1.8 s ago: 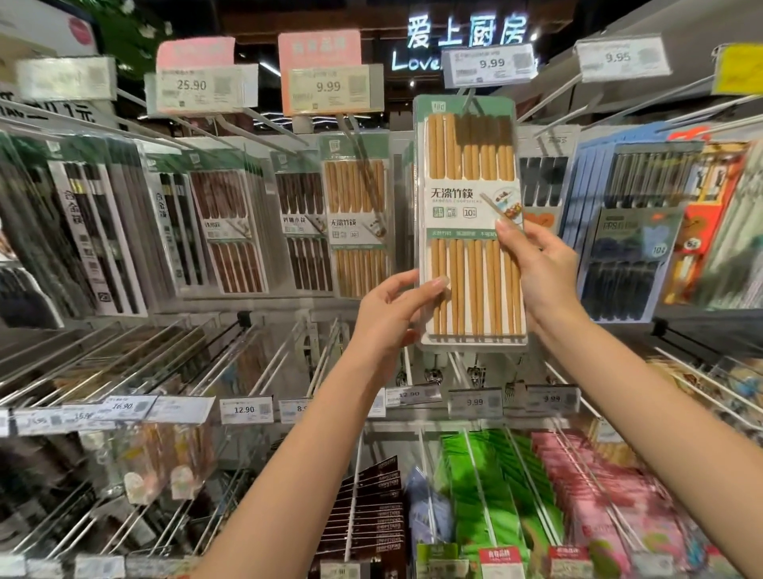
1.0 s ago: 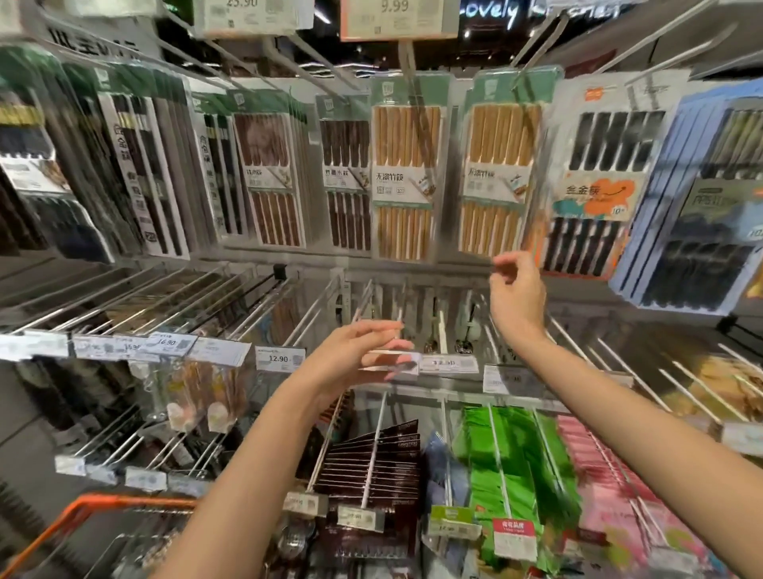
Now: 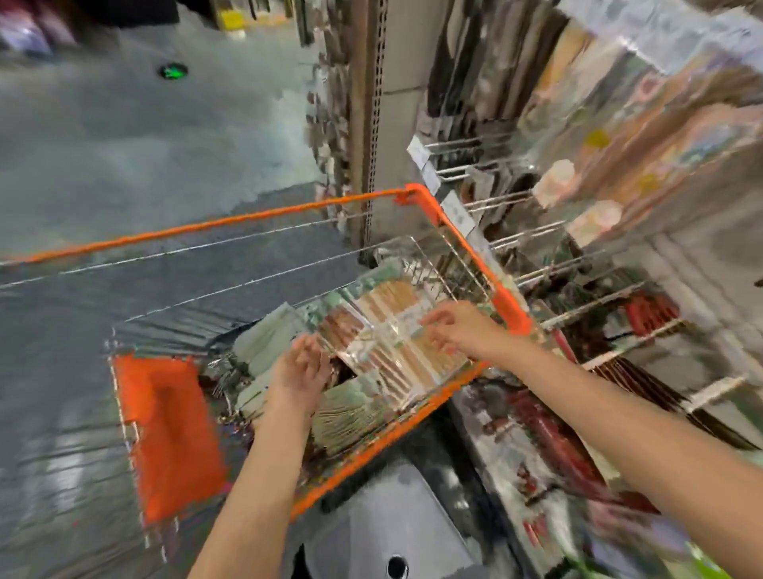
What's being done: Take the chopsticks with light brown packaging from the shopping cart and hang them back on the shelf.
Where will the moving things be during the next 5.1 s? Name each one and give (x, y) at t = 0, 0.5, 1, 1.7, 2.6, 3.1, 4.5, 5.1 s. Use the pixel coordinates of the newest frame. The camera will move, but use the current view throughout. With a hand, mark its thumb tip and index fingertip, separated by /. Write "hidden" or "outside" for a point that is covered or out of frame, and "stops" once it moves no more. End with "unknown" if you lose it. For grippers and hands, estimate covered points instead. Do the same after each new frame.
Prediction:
light bamboo chopstick pack: (408, 325) (408, 325) (407, 323) (415, 322) (324, 349) (301, 353) (321, 312) outside
light bamboo chopstick pack: hidden (380, 334) (380, 334) (380, 334) (380, 334) (397, 332) (442, 252) hidden
left hand: (306, 340)/(314, 341) (311, 337)/(317, 332) (309, 330)/(316, 325) (304, 326)/(309, 321) (312, 306)/(331, 318) (315, 347)/(301, 336) (342, 297)/(318, 296) outside
right hand: (430, 330)/(423, 327) (402, 350)/(412, 333) (396, 355)/(430, 314) (404, 359)/(429, 331) (334, 384)/(333, 358) (389, 359)/(415, 327) (443, 274)/(479, 236) unknown

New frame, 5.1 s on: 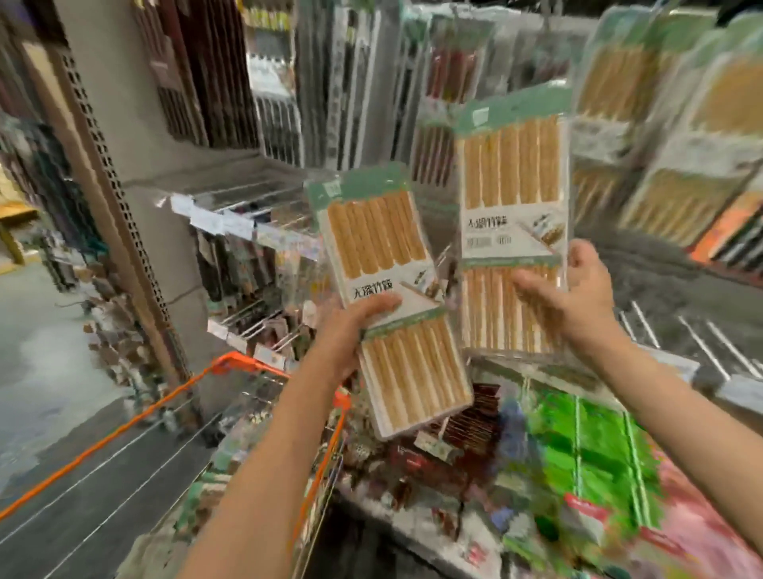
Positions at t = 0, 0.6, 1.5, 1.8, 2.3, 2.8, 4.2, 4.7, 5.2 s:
light bamboo chopstick pack: (387, 301) (599, 256) (635, 202) (643, 203) (664, 190) (718, 218) (762, 147) (730, 157) hidden
light bamboo chopstick pack: (513, 229) outside outside outside (754, 141) outside hidden hidden hidden
left hand: (393, 305)/(383, 291) (611, 268)/(602, 245) (644, 201)/(629, 189) (648, 202)/(641, 193) (669, 189)/(656, 185) (739, 223)/(706, 181) (696, 228)/(655, 184) (534, 285)/(548, 273) (327, 347)/(327, 332)
right hand: (505, 275)/(539, 252) outside outside outside (759, 157)/outside (762, 226)/(713, 229) outside (662, 253)/(670, 226) (398, 288)/(385, 287)

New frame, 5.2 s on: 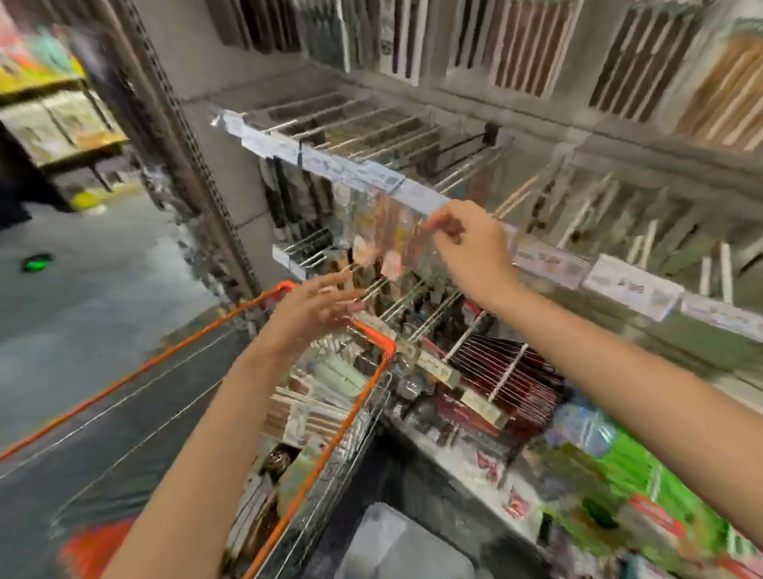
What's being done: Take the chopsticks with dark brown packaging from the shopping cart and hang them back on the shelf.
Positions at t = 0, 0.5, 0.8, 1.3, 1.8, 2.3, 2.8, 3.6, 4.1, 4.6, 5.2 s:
reddish-brown chopstick pack: hidden (301, 422) (301, 422) (299, 425) (292, 425) (280, 419) (223, 437) (213, 419) (217, 385) (166, 306) (153, 123)
reddish-brown chopstick pack: hidden hidden hidden hidden hidden hidden (302, 425) (308, 415) (279, 371) (246, 271) (276, 66)
left hand: (349, 298)/(354, 280) (216, 425)/(217, 411) (227, 453)/(226, 442) (221, 442)/(221, 431) (243, 448)/(247, 440) (258, 428)/(260, 441) (234, 432)/(216, 431) (231, 444)/(223, 435) (241, 426)/(226, 410) (179, 324)/(107, 284) (173, 133)/(86, 65)
right hand: (440, 235)/(423, 233) (297, 370)/(290, 366) (304, 414)/(310, 396) (309, 436)/(315, 397) (312, 427)/(321, 405) (291, 414)/(293, 408) (265, 407)/(276, 409) (319, 413)/(333, 403) (285, 360)/(299, 357) (265, 278)/(274, 278) (291, 93)/(303, 102)

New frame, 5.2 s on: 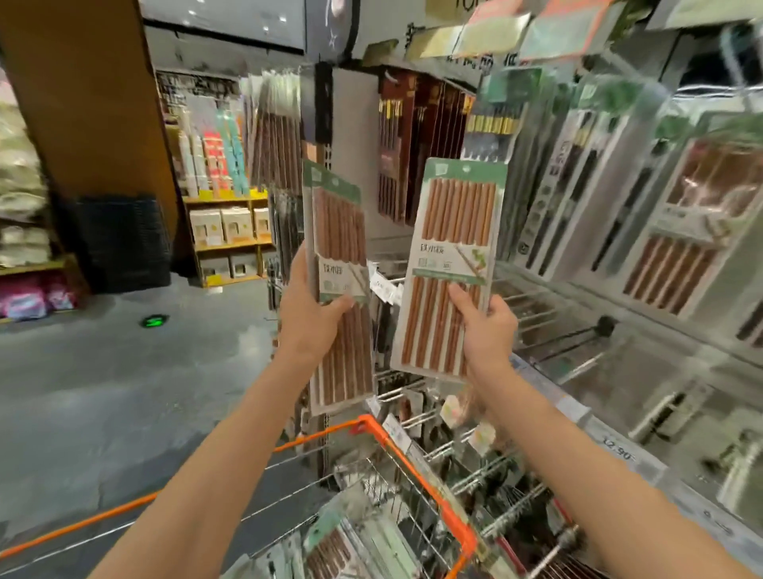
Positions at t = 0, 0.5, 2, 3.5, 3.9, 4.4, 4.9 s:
reddish-brown chopstick pack: (339, 286) (470, 285) (544, 289) (681, 205) (684, 212) (674, 223) hidden
reddish-brown chopstick pack: (449, 267) (626, 263) (706, 210) hidden hidden hidden hidden
left hand: (350, 296)/(311, 242) (480, 300)/(454, 237) (557, 309)/(516, 235) (602, 212)/(649, 238) (562, 284)/(542, 269) (489, 339)/(486, 324) (307, 449)/(309, 431)
right hand: (451, 284)/(458, 291) (628, 271)/(652, 286) (614, 330)/(617, 351) (714, 185)/(702, 208) (704, 220)/(707, 246) (646, 302)/(688, 296) (386, 449)/(380, 445)

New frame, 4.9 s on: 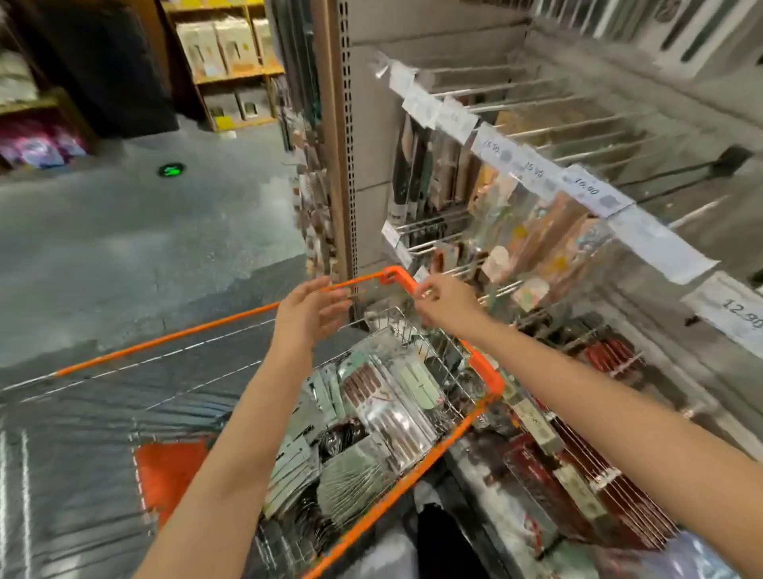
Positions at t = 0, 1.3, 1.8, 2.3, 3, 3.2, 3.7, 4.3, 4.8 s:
dark brown chopstick pack: (384, 408) (384, 408) (380, 398) (341, 401) (323, 396) (324, 395) (358, 328) (591, 171) outside
dark brown chopstick pack: hidden hidden hidden (376, 383) (378, 397) (379, 385) (433, 301) hidden hidden
left hand: (330, 299)/(332, 280) (328, 427)/(333, 416) (324, 431)/(325, 420) (338, 404)/(330, 407) (327, 404)/(313, 404) (325, 398)/(308, 396) (354, 334)/(322, 319) (584, 174)/(517, 140) outside
right hand: (420, 302)/(414, 298) (385, 421)/(410, 408) (385, 409)/(394, 397) (356, 410)/(352, 413) (398, 422)/(411, 415) (388, 393)/(401, 394) (450, 321)/(463, 324) outside unknown

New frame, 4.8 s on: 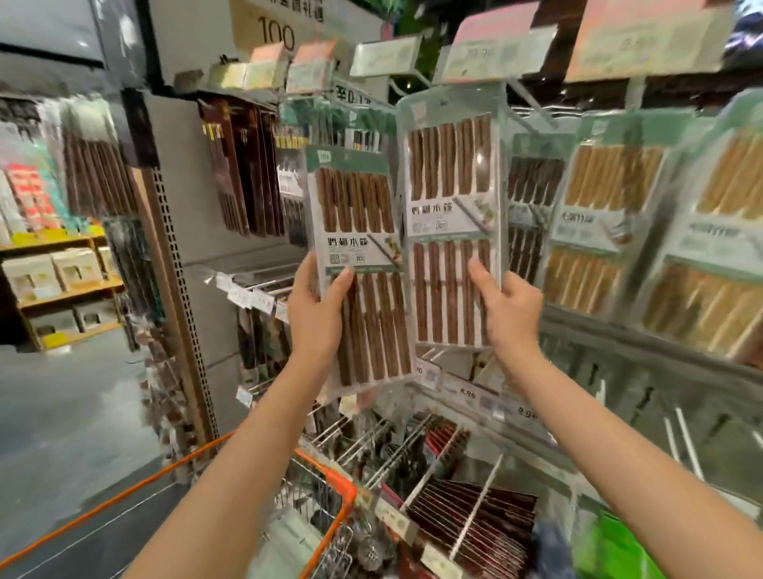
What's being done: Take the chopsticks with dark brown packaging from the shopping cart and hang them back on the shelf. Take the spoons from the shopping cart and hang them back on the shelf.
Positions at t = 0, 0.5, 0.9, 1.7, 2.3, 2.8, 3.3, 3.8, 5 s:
dark brown chopstick pack: (360, 265) (362, 249) (341, 236) (431, 270) (473, 222) (477, 213) (495, 216) (491, 222) hidden
dark brown chopstick pack: (453, 221) (477, 204) (471, 210) (559, 196) (559, 196) (559, 196) hidden hidden hidden
left hand: (352, 264)/(325, 248) (352, 257)/(329, 230) (326, 248)/(310, 224) (411, 261)/(395, 244) (434, 238)/(417, 209) (424, 247)/(419, 231) (444, 288)/(435, 272) (363, 438)/(364, 438) outside
right hand: (467, 254)/(489, 304) (484, 243)/(503, 285) (476, 235)/(473, 262) (488, 266)/(471, 277) (484, 250)/(488, 260) (487, 228)/(490, 245) (496, 238)/(520, 245) (422, 339)/(430, 306) outside

